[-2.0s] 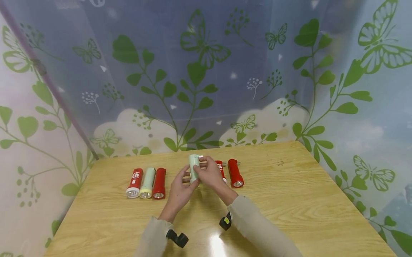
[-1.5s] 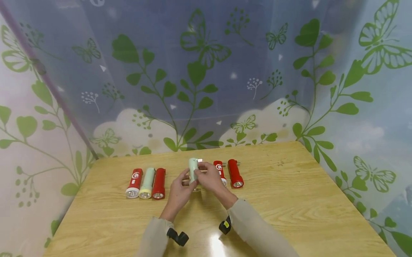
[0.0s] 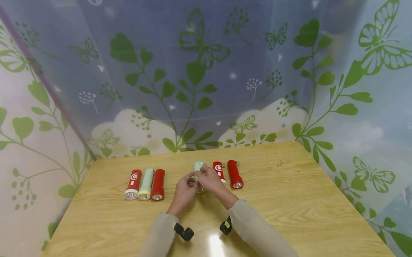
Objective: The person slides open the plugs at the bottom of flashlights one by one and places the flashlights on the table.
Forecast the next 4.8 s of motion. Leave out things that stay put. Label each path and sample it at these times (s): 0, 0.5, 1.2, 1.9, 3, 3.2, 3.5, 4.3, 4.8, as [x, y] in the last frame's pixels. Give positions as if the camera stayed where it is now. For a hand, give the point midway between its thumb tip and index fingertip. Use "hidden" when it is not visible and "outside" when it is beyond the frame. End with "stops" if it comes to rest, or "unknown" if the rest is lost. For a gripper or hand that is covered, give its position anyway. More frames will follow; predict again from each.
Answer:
left hand: [198, 174] [200, 174] [200, 174] [201, 172] [182, 165] [174, 165] [161, 169] [144, 179] [138, 183]
right hand: [197, 170] [199, 167] [199, 167] [200, 166] [200, 153] [190, 157] [177, 165] [169, 173] [167, 174]

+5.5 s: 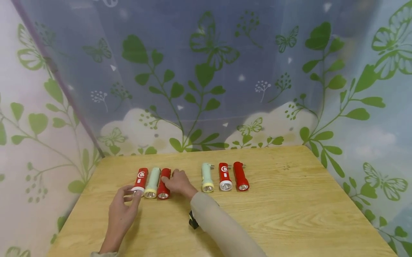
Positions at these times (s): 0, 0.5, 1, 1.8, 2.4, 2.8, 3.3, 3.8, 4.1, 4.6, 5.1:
plain red flashlight: [164, 183] [164, 184] [169, 184] [173, 183] [173, 181] [174, 181] [176, 178] [182, 174] [186, 174] [189, 173] [193, 171]
left hand: [140, 185] [142, 187] [143, 187] [149, 189] [147, 189] [147, 188] [148, 188] [150, 186] [151, 186] [156, 183] [160, 177]
right hand: [170, 175] [170, 173] [171, 175] [173, 175] [173, 174] [174, 174] [177, 168] [181, 164] [185, 163] [187, 162] [190, 159]

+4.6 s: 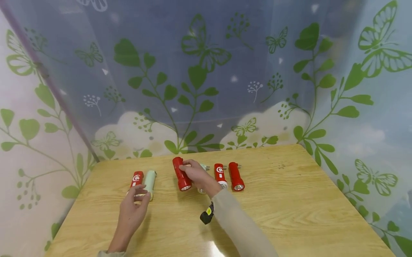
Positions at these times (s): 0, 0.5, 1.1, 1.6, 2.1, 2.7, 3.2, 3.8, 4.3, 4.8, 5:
left hand: [151, 186] [155, 180] [170, 170] [176, 165] [180, 162] [184, 162] stops

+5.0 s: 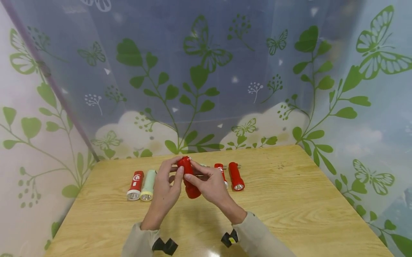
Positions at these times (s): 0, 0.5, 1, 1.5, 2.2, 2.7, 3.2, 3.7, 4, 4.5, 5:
plain red flashlight: [189, 177] [190, 177] [190, 177] [189, 178] [190, 178] [188, 175] [189, 173] [186, 174] [185, 176] [183, 179] [180, 182]
left hand: [185, 160] [187, 160] [186, 160] [186, 161] [186, 159] [181, 162] [185, 170] [186, 173] [186, 174] [183, 177] [180, 179]
right hand: [189, 166] [189, 166] [189, 166] [187, 167] [188, 164] [188, 162] [189, 161] [186, 163] [186, 164] [183, 167] [181, 169]

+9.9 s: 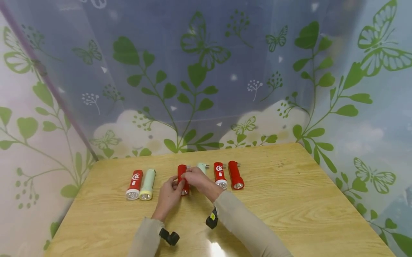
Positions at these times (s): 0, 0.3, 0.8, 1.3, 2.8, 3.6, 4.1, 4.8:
left hand: [183, 175] [184, 176] [184, 175] [182, 175] [154, 177] [131, 187] [126, 191] [127, 195]
right hand: [183, 173] [184, 174] [184, 173] [185, 169] [165, 156] [153, 170] [154, 174] [156, 173]

